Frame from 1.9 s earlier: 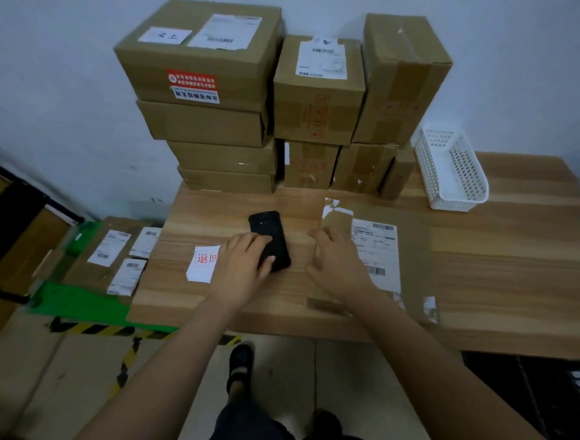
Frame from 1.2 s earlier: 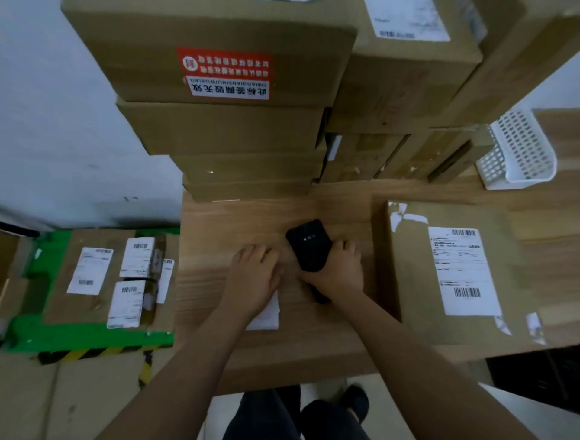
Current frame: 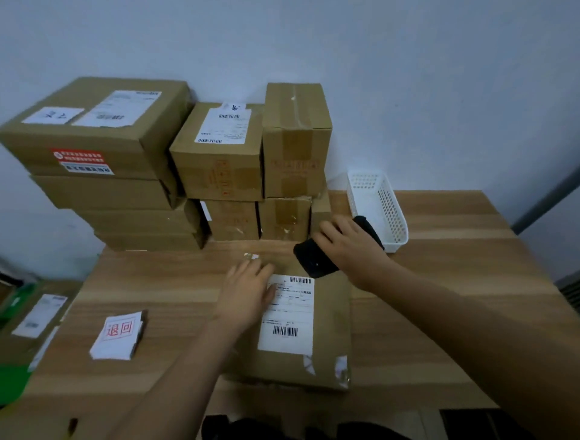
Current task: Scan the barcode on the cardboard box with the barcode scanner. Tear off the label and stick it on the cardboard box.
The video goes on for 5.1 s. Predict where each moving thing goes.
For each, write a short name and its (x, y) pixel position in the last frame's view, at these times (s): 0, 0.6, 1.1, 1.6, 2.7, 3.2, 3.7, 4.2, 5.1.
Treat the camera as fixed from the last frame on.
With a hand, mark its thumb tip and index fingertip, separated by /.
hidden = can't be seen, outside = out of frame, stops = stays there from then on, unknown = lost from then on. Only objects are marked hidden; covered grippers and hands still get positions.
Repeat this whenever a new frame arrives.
black handheld barcode scanner: (337, 247) (336, 238) (305, 252) (190, 280) (188, 319) stops
white label with bold red characters: (119, 332) (119, 332) (119, 332) hidden (110, 327) (77, 247) (43, 173) (71, 152) (98, 174)
left hand: (276, 281)/(274, 268) (278, 291)/(276, 270) (247, 287)/(244, 270) (137, 307)/(136, 293) (112, 344)/(115, 319) (87, 253)/(87, 244) (76, 175)/(67, 166) (115, 186)/(121, 157) (120, 202)/(136, 185)
right hand: (342, 261)/(317, 234) (329, 250)/(311, 237) (309, 270)/(286, 228) (169, 297)/(203, 266) (132, 315)/(142, 311) (113, 246)/(118, 246) (115, 193)/(118, 197) (139, 188)/(132, 185) (147, 193)/(136, 196)

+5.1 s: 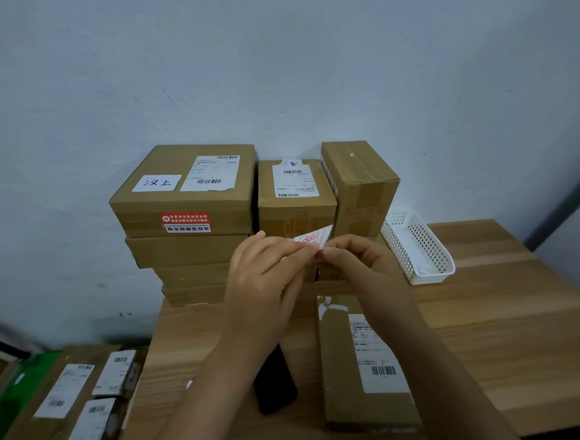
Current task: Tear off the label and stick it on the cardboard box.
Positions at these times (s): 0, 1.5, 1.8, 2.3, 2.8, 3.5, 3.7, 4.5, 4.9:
white label with bold red characters: (313, 239) (263, 233) (291, 251) (374, 253) (390, 261) (403, 268) (411, 293) (449, 362) (447, 390)
translucent label backing paper: hidden hidden (326, 255) (431, 269) (425, 264) hidden hidden hidden hidden
left hand: (301, 260)/(310, 244) (283, 258)/(292, 258) (292, 248)/(295, 254) (339, 252)/(344, 260) (363, 263)/(369, 267) (372, 273)/(381, 279) (362, 282)/(371, 296) (415, 371)/(410, 388) (415, 389)/(411, 403)
right hand: (326, 251)/(315, 254) (294, 261)/(290, 267) (335, 268)/(334, 272) (447, 273)/(442, 278) (427, 258)/(432, 261) (390, 298)/(394, 296) (399, 305)/(409, 310) (458, 367)/(455, 378) (448, 399)/(454, 408)

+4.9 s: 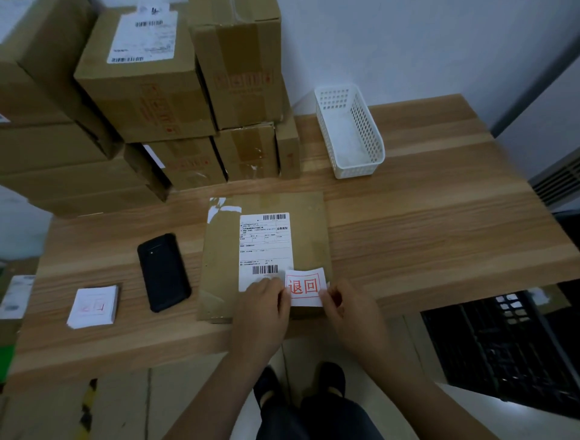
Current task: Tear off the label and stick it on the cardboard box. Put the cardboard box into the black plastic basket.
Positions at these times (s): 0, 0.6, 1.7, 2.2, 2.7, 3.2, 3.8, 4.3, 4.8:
flat cardboard box with torn label scraps: (266, 254) (266, 254) (264, 253) (475, 242) outside outside outside outside (560, 287)
white label with bold red characters: (305, 287) (307, 291) (304, 291) (543, 342) outside outside outside outside outside
left hand: (288, 285)/(282, 298) (294, 290)/(280, 292) (247, 317)/(211, 270) (439, 357)/(380, 258) outside outside outside outside outside/(525, 303)
right hand: (320, 292)/(325, 299) (326, 292)/(337, 296) (290, 322)/(315, 271) (501, 371)/outside outside outside outside outside outside

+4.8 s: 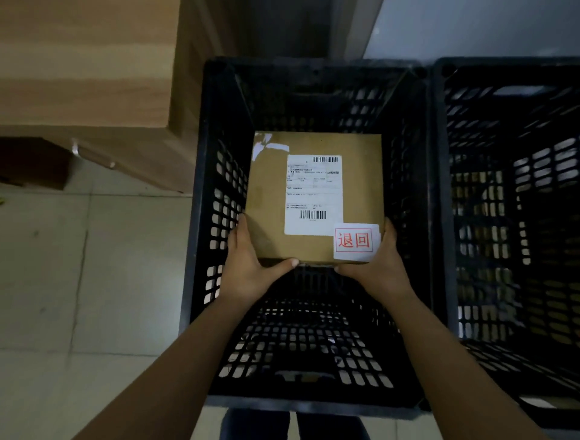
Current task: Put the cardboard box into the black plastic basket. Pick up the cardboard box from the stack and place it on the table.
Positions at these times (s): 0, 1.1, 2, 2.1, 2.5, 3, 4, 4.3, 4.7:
flat cardboard box with torn label scraps: (314, 197) (311, 171) stops
white label with bold red characters: (356, 241) (345, 217) stops
left hand: (299, 262)/(246, 209) (278, 253)/(249, 203) unknown
right hand: (336, 272)/(381, 217) (340, 260)/(350, 196) unknown

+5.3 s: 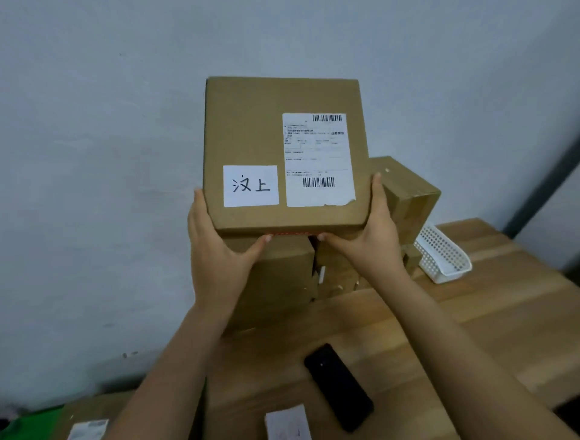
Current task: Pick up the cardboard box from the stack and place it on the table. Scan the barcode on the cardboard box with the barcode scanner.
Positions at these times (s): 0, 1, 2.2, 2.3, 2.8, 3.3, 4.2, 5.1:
black handheld barcode scanner: (338, 386) (338, 386) (338, 386) (338, 386) (338, 386) (333, 383) (448, 287) (502, 277)
cardboard box with handwritten note and red seal: (285, 156) (478, 276) (438, 358) stops
left hand: (270, 232)/(197, 188) (518, 366)/(451, 321) (442, 419)/(406, 385) (426, 408)/(393, 376) (322, 398)/(300, 374) (298, 400)/(284, 372) (427, 312)/(415, 285) (452, 336)/(433, 310)
right hand: (318, 232)/(379, 170) (554, 360)/outside (484, 397)/(474, 344) (467, 394)/(456, 343) (354, 383)/(351, 348) (324, 397)/(344, 370) (451, 316)/(454, 283) (486, 286)/(469, 280)

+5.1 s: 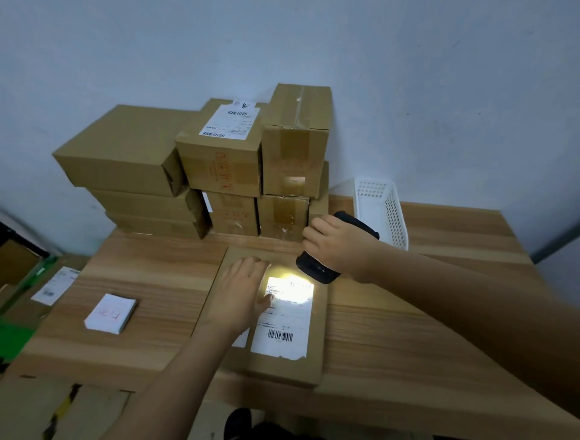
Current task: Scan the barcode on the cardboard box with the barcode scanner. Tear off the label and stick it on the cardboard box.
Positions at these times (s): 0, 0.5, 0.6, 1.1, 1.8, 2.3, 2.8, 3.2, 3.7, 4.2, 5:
black handheld barcode scanner: (337, 247) (335, 246) (334, 244) (255, 258) (172, 285) (178, 293) stops
white label with faint red characters: (111, 313) (111, 313) (111, 313) (111, 313) (111, 313) (111, 313) (106, 311) (105, 308) (99, 258) (104, 183) (123, 133)
left hand: (273, 296)/(270, 263) (271, 293)/(263, 260) (268, 293)/(262, 260) (205, 267)/(195, 251) (124, 288)/(121, 280) (120, 294)/(126, 288) (103, 313)/(111, 300) (104, 310)/(114, 295) (101, 260)/(105, 254) (115, 175)/(117, 183) (129, 120)/(138, 121)
right hand: (333, 258)/(313, 242) (335, 259)/(316, 242) (327, 250)/(308, 236) (244, 276)/(259, 234) (146, 288)/(184, 276) (153, 293)/(192, 282) (119, 307)/(134, 302) (123, 296)/(129, 302) (123, 254)/(121, 258) (136, 177)/(141, 182) (165, 128)/(166, 126)

